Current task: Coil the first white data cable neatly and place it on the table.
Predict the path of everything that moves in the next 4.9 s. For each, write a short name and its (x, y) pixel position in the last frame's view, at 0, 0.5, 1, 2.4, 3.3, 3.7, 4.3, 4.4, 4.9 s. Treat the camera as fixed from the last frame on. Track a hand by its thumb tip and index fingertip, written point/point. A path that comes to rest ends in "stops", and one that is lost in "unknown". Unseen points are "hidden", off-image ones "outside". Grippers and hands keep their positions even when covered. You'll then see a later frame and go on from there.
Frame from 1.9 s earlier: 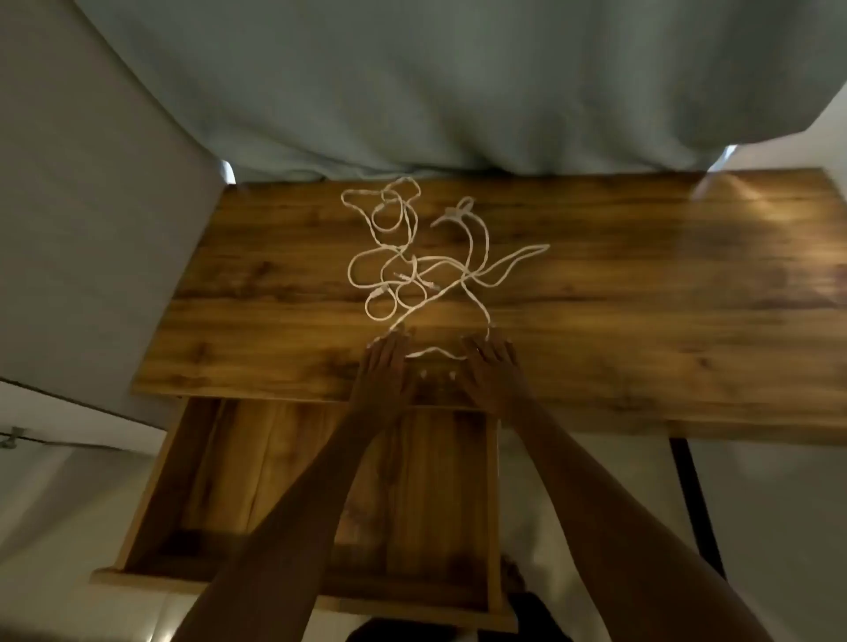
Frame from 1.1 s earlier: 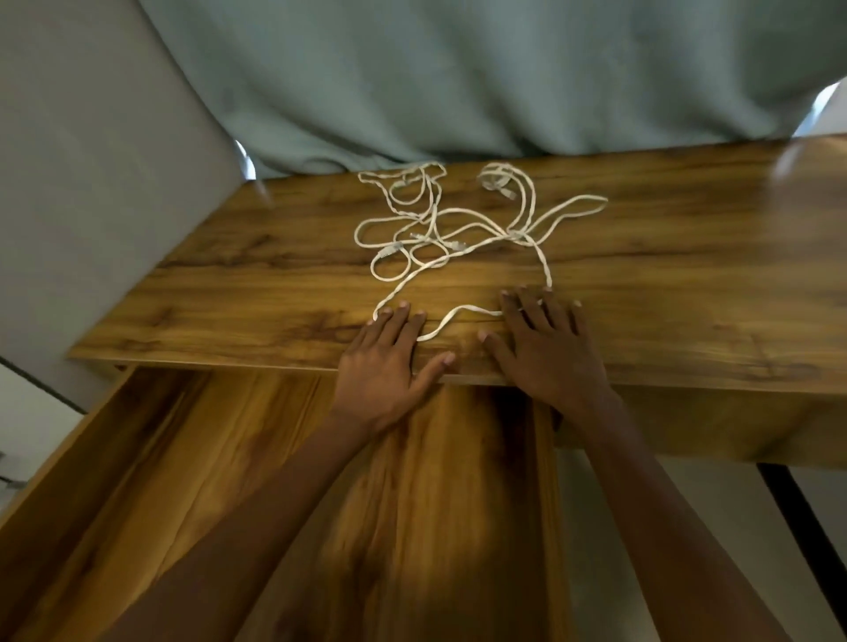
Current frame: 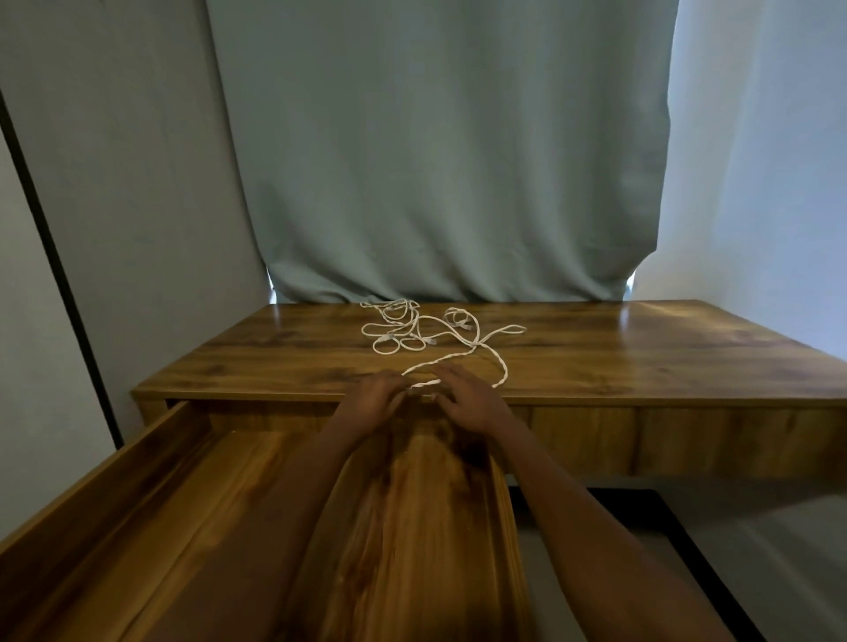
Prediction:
thick twisted white data cable: (450, 357) (467, 357) (446, 362) (422, 324) (369, 369) (369, 364) (351, 368) stops
thin white data cable: (401, 326) (401, 326) (401, 326) (401, 326) (401, 326) (401, 326) (401, 318) (403, 318) (412, 306)
left hand: (407, 392)/(413, 385) (435, 371)/(430, 366) (383, 362)/(384, 363) (380, 341)/(380, 334) (327, 370)/(324, 352) (364, 351)/(361, 338) (351, 356)/(354, 361) (349, 357)/(352, 361) (350, 358)/(354, 354)
right hand: (437, 391)/(428, 367) (502, 371)/(480, 358) (502, 378)/(487, 368) (440, 313)/(437, 316) (439, 365)/(433, 348) (413, 366)/(396, 360) (404, 328)/(404, 326) (389, 337)/(393, 331) (407, 321)/(420, 319)

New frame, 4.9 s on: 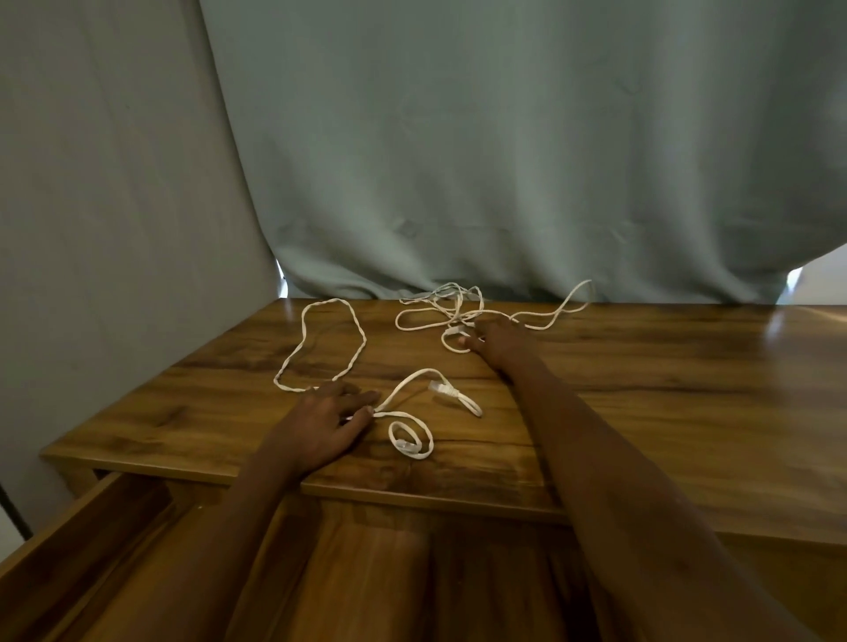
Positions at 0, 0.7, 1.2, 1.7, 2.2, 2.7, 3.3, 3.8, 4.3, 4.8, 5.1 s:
thick twisted white data cable: (373, 397) (356, 403) (334, 411) (345, 446) (328, 463) (382, 469) (380, 510) (413, 535) (404, 526) (415, 551) (371, 553)
thin white data cable: (463, 311) (471, 332) stops
left hand: (370, 408)/(378, 395) (340, 421)/(340, 395) (377, 480)/(350, 473) (359, 549)/(360, 522) (272, 477)/(251, 558) (96, 493)/(113, 449) (271, 512)/outside (146, 489)/(133, 549) (244, 512)/(260, 627) (256, 524)/(190, 641) (94, 495)/(74, 562)
right hand: (457, 336)/(475, 330) (429, 407)/(426, 394) (404, 439)/(407, 411) (396, 487)/(371, 461) (335, 578)/(347, 551) (303, 619)/(328, 589) (378, 515)/(373, 482) (295, 628)/(311, 566) (332, 566)/(350, 538) (315, 574)/(315, 538) (290, 605)/(283, 571)

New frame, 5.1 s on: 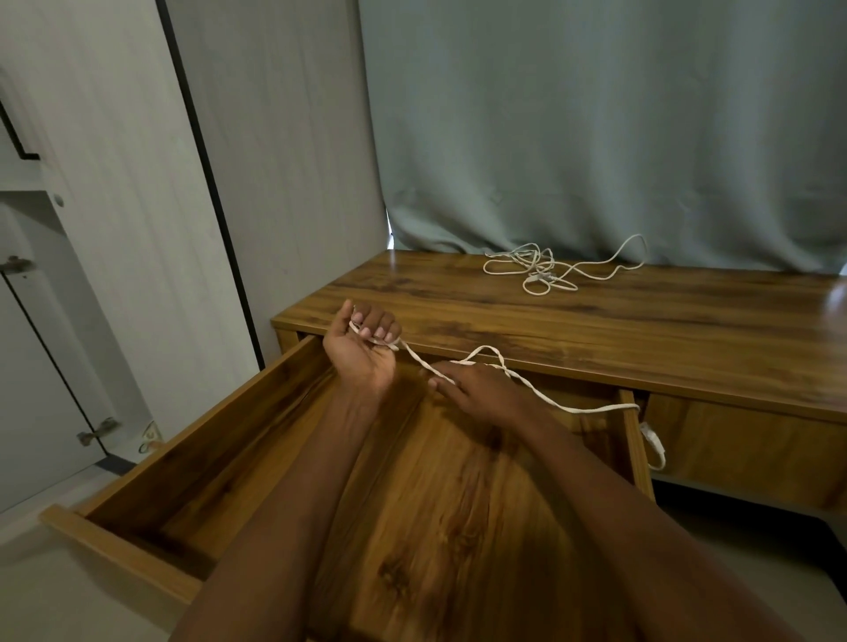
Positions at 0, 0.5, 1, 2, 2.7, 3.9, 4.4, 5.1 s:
thick twisted white data cable: (476, 356) (442, 381) (459, 373) (407, 364) (423, 352) (397, 373) (435, 404) (389, 348)
left hand: (357, 303)/(361, 319) (394, 332)/(402, 352) (442, 342)/(415, 391) (339, 296)/(348, 306) (408, 328)/(388, 350) (378, 310)/(389, 330) (452, 362)/(425, 390) (349, 295)/(360, 312)
right hand: (432, 380)/(424, 373) (443, 358)/(444, 362) (475, 341)/(472, 337) (430, 390)/(418, 391) (503, 325)/(487, 332) (434, 381)/(423, 380) (459, 359)/(451, 351) (428, 402)/(423, 403)

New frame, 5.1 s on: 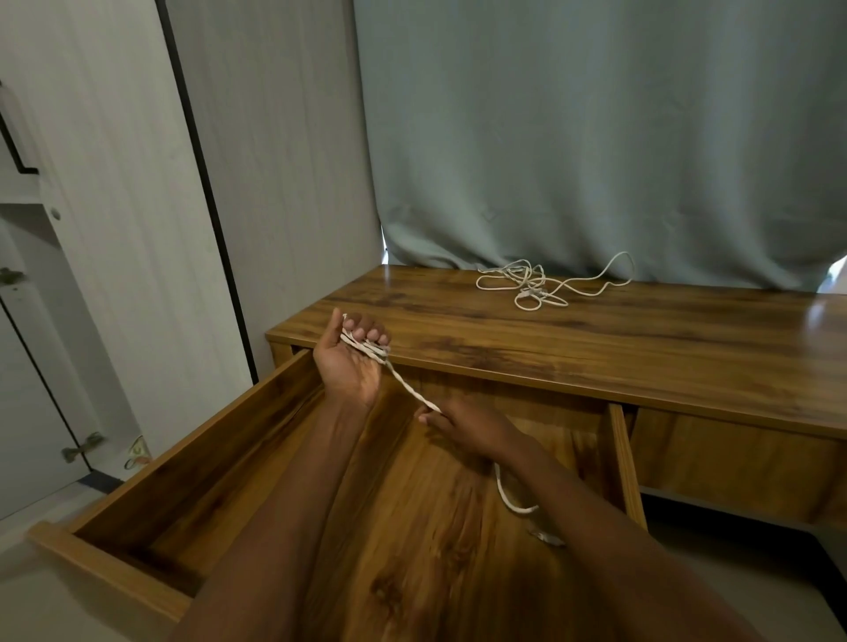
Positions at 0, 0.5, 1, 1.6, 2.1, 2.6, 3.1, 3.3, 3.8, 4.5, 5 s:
thick twisted white data cable: (384, 361) (388, 382) (409, 405) (373, 363) (370, 363) (422, 412) (429, 386) (426, 382) (405, 365) (407, 350) (411, 352)
left hand: (345, 309)/(356, 326) (388, 324)/(403, 378) (449, 400)/(413, 406) (350, 325)/(352, 337) (380, 347)/(388, 358) (462, 383)/(430, 423) (449, 345)/(442, 375) (440, 340)/(435, 371) (396, 330)/(399, 350) (388, 323)/(411, 336) (381, 309)/(389, 359)
right hand: (422, 415)/(417, 417) (424, 404)/(418, 402) (452, 381)/(446, 378) (421, 410)/(410, 404) (422, 396)/(411, 392) (459, 372)/(443, 355) (453, 378)/(443, 357) (453, 381)/(457, 363) (465, 354)/(463, 343) (423, 377)/(453, 324) (435, 375)/(427, 353)

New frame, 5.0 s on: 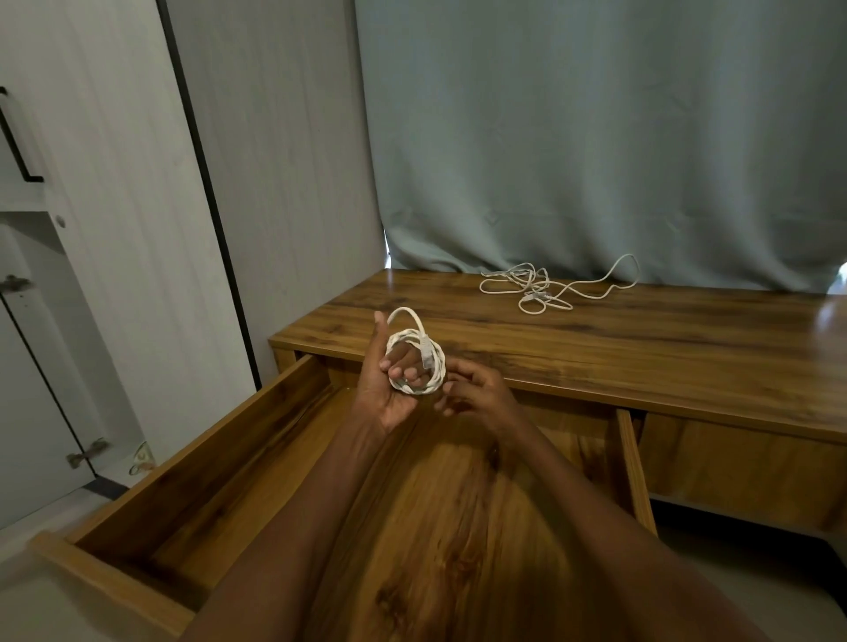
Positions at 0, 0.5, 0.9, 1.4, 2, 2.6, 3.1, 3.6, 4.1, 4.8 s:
thick twisted white data cable: (414, 359) (430, 388) (430, 391) (452, 372) (450, 383) (461, 385) (449, 375) (456, 387) (463, 397) (462, 388)
left hand: (384, 315)/(392, 366) (428, 333)/(423, 393) (428, 334)/(434, 387) (455, 359)/(456, 356) (443, 367)/(453, 348) (453, 367)/(466, 347) (432, 359)/(443, 344) (446, 367)/(457, 369) (458, 378)/(467, 378) (460, 367)/(457, 359)
right hand: (440, 382)/(430, 359) (443, 373)/(435, 374) (436, 380)/(431, 378) (462, 363)/(458, 367) (487, 355)/(482, 342) (481, 359)/(482, 357) (464, 367)/(454, 373) (457, 374)/(460, 356) (469, 358)/(468, 351) (465, 389)/(454, 368)

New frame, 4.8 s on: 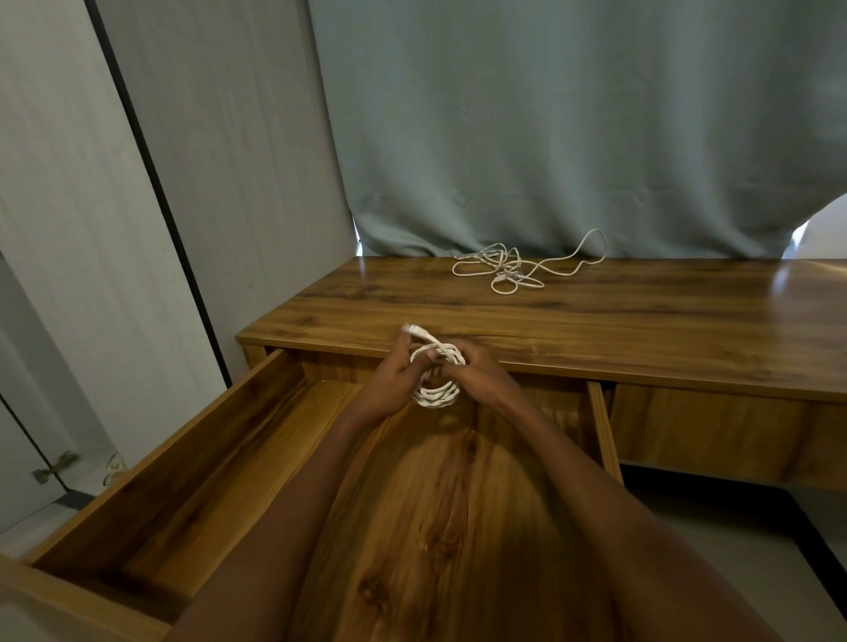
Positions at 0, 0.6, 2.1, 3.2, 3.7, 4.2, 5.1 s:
thick twisted white data cable: (435, 372) (431, 392) (434, 374) (418, 368) (438, 377) (448, 395) (421, 372)
left hand: (432, 351)/(429, 343) (432, 363)/(432, 359) (436, 350)/(437, 334) (413, 342)/(424, 349) (436, 354)/(439, 357) (457, 383)/(460, 368) (422, 347)/(430, 350)
right hand: (438, 373)/(426, 353) (428, 360)/(431, 340) (447, 357)/(438, 358) (427, 353)/(426, 350) (463, 314)/(461, 329) (462, 349)/(460, 354) (424, 378)/(415, 370)

